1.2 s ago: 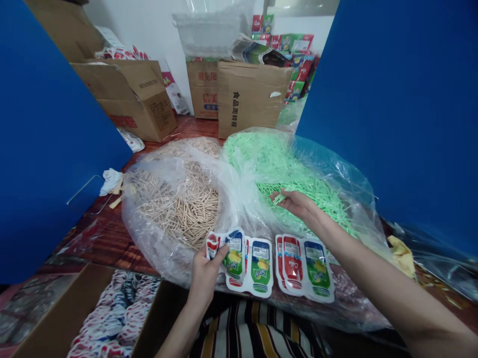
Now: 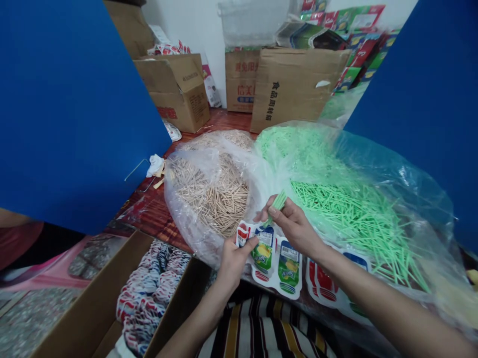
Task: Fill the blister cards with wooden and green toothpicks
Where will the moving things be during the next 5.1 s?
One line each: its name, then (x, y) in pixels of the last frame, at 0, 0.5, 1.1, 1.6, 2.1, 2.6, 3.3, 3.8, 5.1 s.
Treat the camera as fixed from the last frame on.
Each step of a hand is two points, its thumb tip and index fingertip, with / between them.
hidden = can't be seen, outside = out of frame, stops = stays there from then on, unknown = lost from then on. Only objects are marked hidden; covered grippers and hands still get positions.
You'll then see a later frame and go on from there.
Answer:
red and green soda-print blister card: (255, 246) (246, 241) (220, 242) (214, 239) (211, 238) (246, 239) (261, 242) (263, 244) (252, 239)
bunch of green toothpicks: (276, 207) (259, 209) (231, 218) (225, 213) (222, 214) (257, 217) (274, 219) (276, 219) hidden
single wooden toothpick: hidden hidden hidden (231, 187) (254, 186) hidden hidden hidden hidden
single green toothpick: hidden hidden hidden hidden hidden hidden (300, 192) (284, 206) hidden
left hand: (258, 237)/(257, 230) (249, 234)/(249, 229) (221, 236)/(222, 237) (215, 233)/(217, 231) (216, 234)/(215, 232) (250, 235)/(247, 231) (266, 235)/(262, 234) (268, 235)/(265, 232) (255, 232)/(253, 232)
right hand: (272, 209)/(268, 207) (253, 216)/(245, 212) (236, 193)/(225, 202) (226, 194)/(226, 185) (259, 183)/(263, 172) (320, 195)/(318, 196) (305, 193)/(305, 197) (289, 207)/(295, 187) (264, 242)/(261, 228)

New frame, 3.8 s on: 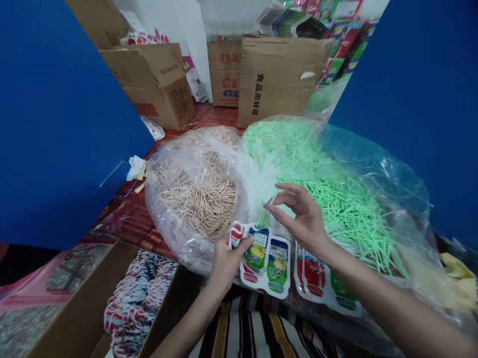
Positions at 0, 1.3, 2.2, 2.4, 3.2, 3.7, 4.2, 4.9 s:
red and green soda-print blister card: (249, 247) (238, 243) (249, 244) (276, 250) (316, 275) stops
red and green soda-print blister card: (267, 266) (267, 266) (267, 266) (267, 266) (265, 266) (266, 261) (260, 255) (254, 250)
left hand: (253, 238)/(251, 233) (239, 236)/(238, 234) (241, 242)/(240, 238) (253, 250)/(255, 244) (250, 258)/(246, 247) (249, 253)/(244, 255) (244, 245)/(240, 247) (246, 240)/(248, 233)
right hand: (272, 209)/(277, 187) (249, 247)/(245, 231) (257, 250)/(257, 239) (295, 256)/(290, 244) (258, 252)/(254, 240) (305, 204)/(300, 201) (254, 231)/(255, 233) (264, 233)/(253, 230)

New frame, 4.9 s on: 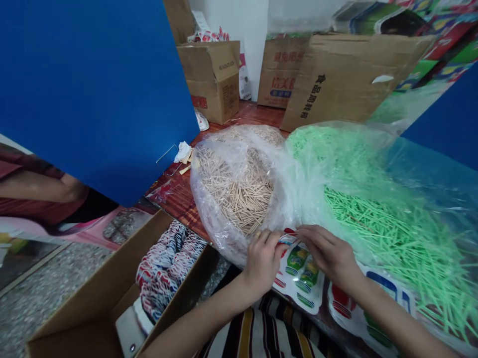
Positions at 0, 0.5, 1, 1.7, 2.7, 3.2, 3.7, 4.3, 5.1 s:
red and green soda-print blister card: (290, 255) (261, 251) (240, 245) (238, 240) (245, 240) (253, 239) (255, 236) (249, 242) (253, 248)
bunch of wooden toothpicks: hidden hidden hidden (249, 199) (260, 195) (264, 185) (254, 194) hidden hidden
left hand: (285, 243)/(287, 237) (250, 231)/(253, 234) (229, 231)/(233, 237) (224, 229)/(224, 235) (232, 225)/(234, 228) (243, 221)/(244, 225) (244, 220)/(246, 222) (242, 229)/(243, 229) (246, 234)/(246, 230)
right hand: (307, 241)/(296, 235) (262, 199)/(262, 209) (247, 207)/(248, 202) (252, 204)/(253, 202) (253, 191)/(254, 199) (266, 175)/(263, 179) (247, 200)/(242, 199) (242, 227)/(235, 202) (252, 235)/(253, 230)

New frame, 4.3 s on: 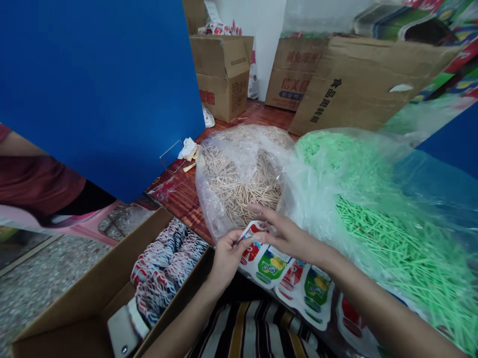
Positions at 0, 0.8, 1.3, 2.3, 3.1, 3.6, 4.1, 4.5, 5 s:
red and green soda-print blister card: (264, 255) (269, 261) (291, 259) (313, 278) (317, 296) (315, 293) (302, 272) (300, 271) (297, 261)
bunch of wooden toothpicks: hidden hidden hidden (309, 287) (308, 304) hidden hidden hidden hidden
left hand: (253, 238)/(252, 236) (258, 243)/(256, 239) (281, 257)/(277, 250) (284, 268)/(306, 276) (298, 289)/(311, 280) (309, 289)/(322, 280) (315, 270)/(306, 259) (311, 265)/(302, 257) (306, 258)/(296, 248)
right hand: (256, 237)/(248, 209) (266, 246)/(265, 240) (291, 250)/(285, 243) (353, 314)/(324, 292) (348, 326)/(320, 303) (339, 294)/(326, 285) (321, 259)/(323, 268) (340, 251)/(331, 248) (332, 205)/(334, 201)

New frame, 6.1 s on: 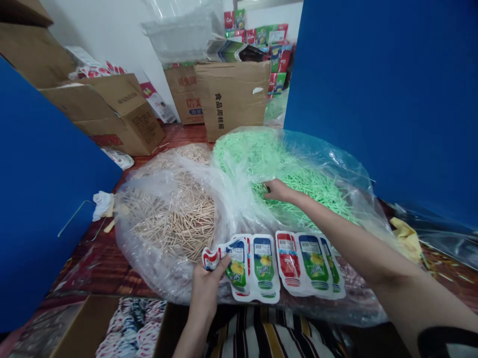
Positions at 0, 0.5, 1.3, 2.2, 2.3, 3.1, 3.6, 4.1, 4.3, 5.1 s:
red and green soda-print blister card: (227, 262) (229, 261) (232, 264) (243, 259) (243, 260) (244, 257) (239, 257) (234, 256) (234, 252) (243, 258)
bunch of green toothpicks: (263, 189) (270, 192) (272, 197) (259, 219) (257, 220) (248, 226) hidden hidden hidden hidden
left hand: (232, 255)/(227, 251) (235, 255)/(230, 248) (239, 256)/(236, 251) (245, 251)/(242, 245) (245, 251)/(241, 245) (239, 250)/(239, 248) (237, 250)/(236, 247) (233, 252)/(232, 249) (230, 250)/(230, 245) (238, 263)/(235, 254)
right hand: (263, 195)/(265, 194) (267, 197)/(271, 200) (268, 196)/(270, 198) (258, 214)/(255, 214) (256, 219)/(252, 217) (241, 233)/(238, 218) (244, 248)/(230, 232) (242, 262)/(237, 243) (239, 262)/(236, 236) (256, 268)/(251, 254)

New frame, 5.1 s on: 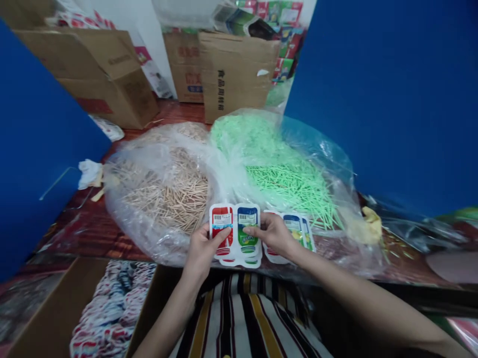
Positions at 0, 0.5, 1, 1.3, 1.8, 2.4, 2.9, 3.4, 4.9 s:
red and green soda-print blister card: (235, 229) (276, 237) (289, 240) stops
red and green soda-print blister card: (240, 256) (240, 256) (242, 239) (241, 240) (240, 239) (246, 236) (231, 244) (201, 232) (194, 238)
left hand: (231, 229)/(228, 223) (276, 236)/(272, 229) (230, 227)/(221, 227) (227, 228)/(222, 228) (222, 227)/(226, 228) (243, 226)/(242, 234) (224, 226)/(224, 236) (191, 226)/(195, 233) (178, 229)/(182, 235)
right hand: (247, 232)/(243, 224) (294, 236)/(294, 222) (303, 227)/(310, 214) (296, 206)/(296, 198) (275, 211)/(270, 204) (252, 222)/(253, 226) (227, 220)/(237, 225) (190, 193)/(193, 198) (185, 187)/(188, 194)

